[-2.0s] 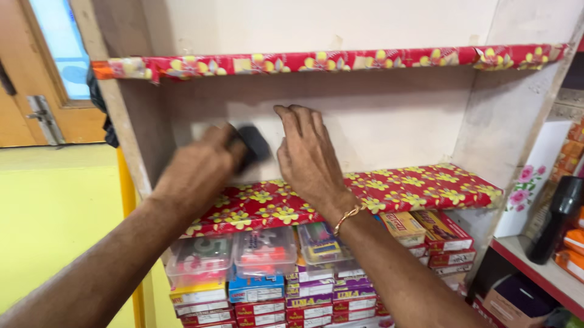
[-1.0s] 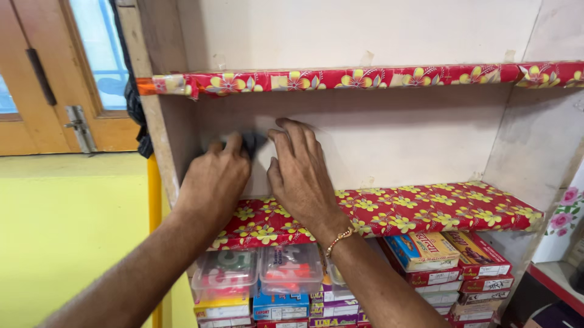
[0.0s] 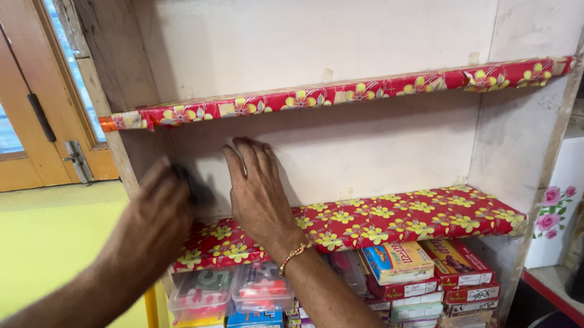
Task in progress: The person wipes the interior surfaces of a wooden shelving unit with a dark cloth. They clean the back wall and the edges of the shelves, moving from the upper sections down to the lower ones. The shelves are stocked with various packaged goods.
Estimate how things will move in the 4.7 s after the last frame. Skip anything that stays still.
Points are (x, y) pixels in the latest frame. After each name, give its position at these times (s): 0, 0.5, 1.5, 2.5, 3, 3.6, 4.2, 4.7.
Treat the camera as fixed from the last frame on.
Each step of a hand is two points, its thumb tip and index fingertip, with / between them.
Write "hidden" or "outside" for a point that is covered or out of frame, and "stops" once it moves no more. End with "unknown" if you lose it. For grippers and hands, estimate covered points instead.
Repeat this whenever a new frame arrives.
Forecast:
dark grey cloth: (193, 186) (244, 173) (312, 209) (286, 243) (276, 219) (285, 233) (234, 236) (201, 252)
left hand: (171, 230)/(165, 219) (221, 184)/(232, 173) (258, 190)/(264, 191) (261, 175)/(264, 181) (251, 223)/(232, 224) (284, 224)/(280, 207) (249, 246)/(249, 233) (201, 244)/(203, 242)
right hand: (237, 182)/(229, 147) (265, 142)/(266, 130) (296, 246)/(299, 253) (306, 178)/(297, 183) (294, 185)/(288, 188) (298, 174)/(291, 197) (291, 202)/(282, 205) (288, 211)/(284, 208)

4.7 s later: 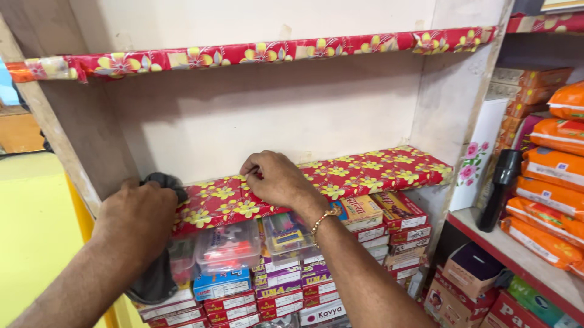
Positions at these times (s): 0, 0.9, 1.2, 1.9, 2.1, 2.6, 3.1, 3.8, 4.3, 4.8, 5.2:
dark grey cloth: (160, 223) (203, 224) (186, 220) (249, 180) (279, 165) (321, 183) (363, 180) (328, 181) (329, 184) (305, 216) (331, 172)
left hand: (159, 215)/(160, 213) (229, 193)/(225, 191) (174, 232)/(194, 195) (234, 153)/(235, 162) (261, 160)/(271, 152) (250, 173)/(255, 162) (253, 169)/(258, 163) (254, 155)/(261, 175) (274, 167)/(277, 163) (272, 159)/(277, 155) (274, 161)/(276, 157)
right hand: (251, 176)/(247, 174) (253, 177)/(248, 173) (252, 173)/(247, 171) (256, 136)/(259, 143) (270, 156)/(268, 136) (311, 182)/(311, 174) (350, 176)/(344, 166) (337, 176)/(315, 163) (338, 189)/(326, 167) (304, 198)/(295, 187) (331, 167)/(321, 154)

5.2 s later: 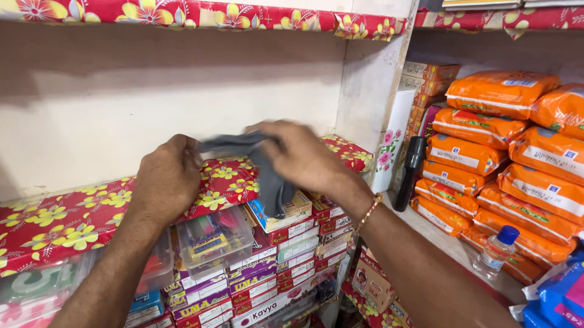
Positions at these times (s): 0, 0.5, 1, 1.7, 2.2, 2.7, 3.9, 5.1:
dark grey cloth: (260, 162) (266, 120) (235, 166) (273, 157) (277, 147) (276, 149) (267, 151) (300, 164)
left hand: (192, 153)/(194, 148) (187, 154)/(196, 148) (188, 147)/(196, 145) (218, 165)/(217, 163) (252, 158)/(242, 162) (248, 161)/(239, 160) (243, 162)/(236, 157) (242, 164)/(239, 162)
right hand: (260, 157)/(248, 142) (262, 122)/(276, 113) (244, 160)/(245, 149) (286, 154)/(293, 150) (277, 166)/(273, 157) (295, 158)/(284, 151) (287, 160)/(270, 148) (303, 186)/(295, 159)

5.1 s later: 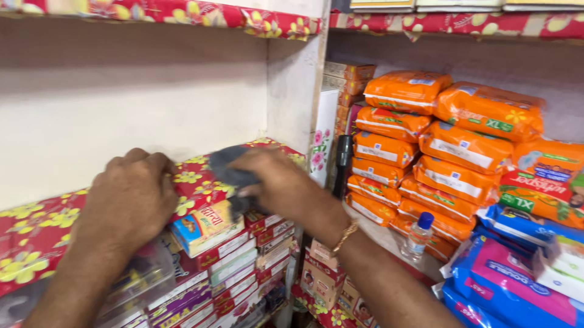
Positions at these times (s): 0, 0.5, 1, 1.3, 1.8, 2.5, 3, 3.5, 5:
dark grey cloth: (233, 171) (282, 152) (204, 134) (172, 112) (211, 63) (260, 62) (189, 120) (149, 136) (78, 130)
left hand: (166, 177)/(163, 175) (170, 173)/(168, 171) (161, 136)/(153, 120) (157, 97)/(152, 83) (188, 108)/(217, 77) (242, 99)/(256, 78) (165, 145)/(174, 108) (109, 115)/(108, 128) (63, 153)/(44, 119)
right hand: (238, 195)/(227, 166) (302, 167)/(286, 150) (206, 150)/(206, 119) (208, 125)/(210, 108) (266, 102)/(272, 83) (271, 100)/(278, 85) (262, 114)/(263, 102) (166, 119)/(162, 106) (81, 175)/(64, 122)

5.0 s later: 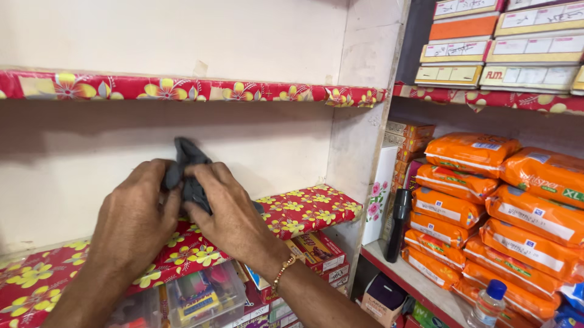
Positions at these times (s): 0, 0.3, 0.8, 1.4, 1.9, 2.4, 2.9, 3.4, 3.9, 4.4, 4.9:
dark grey cloth: (191, 175) (201, 134) (153, 151) (143, 118) (100, 143) (220, 127) (183, 193) (322, 151) (276, 119) (145, 144) (71, 161)
left hand: (178, 191)/(170, 166) (150, 202)/(156, 166) (107, 213)/(117, 174) (75, 209)/(72, 156) (71, 208)/(43, 136) (105, 217)/(116, 175) (153, 215)/(155, 194) (152, 219)/(153, 181) (154, 215)/(150, 181) (143, 205)/(116, 153) (48, 180)/(36, 151)
right hand: (188, 209)/(185, 169) (205, 168)/(204, 138) (203, 171)/(171, 146) (170, 145)/(152, 125) (121, 177)/(113, 162) (227, 151)/(220, 130) (217, 207)/(204, 195) (311, 150)/(327, 139) (282, 155)/(277, 136) (112, 187)/(130, 125) (132, 178)/(161, 121)

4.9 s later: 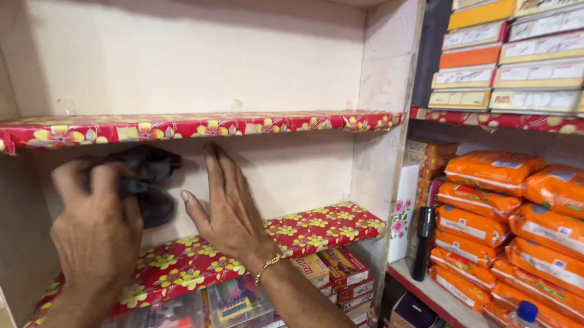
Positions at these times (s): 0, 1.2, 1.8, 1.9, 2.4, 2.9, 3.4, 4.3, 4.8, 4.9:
dark grey cloth: (146, 180) (202, 147) (193, 158) (198, 143) (102, 161) (161, 167) (215, 167) (165, 227) (129, 231) (131, 233)
left hand: (130, 196)/(123, 173) (210, 197)/(214, 168) (181, 182)/(182, 144) (208, 173)/(221, 142) (112, 183)/(91, 175) (127, 203)/(150, 167) (204, 205)/(216, 181) (137, 239)/(146, 225) (111, 260)/(112, 230) (112, 270)/(110, 235)
right hand: (190, 194)/(213, 146) (198, 190)/(230, 139) (210, 182)/(235, 139) (223, 182)/(239, 138) (195, 203)/(200, 159) (210, 198)/(208, 167) (227, 184)/(223, 150) (234, 191)/(223, 156) (190, 193)/(184, 157) (157, 207)/(148, 168)

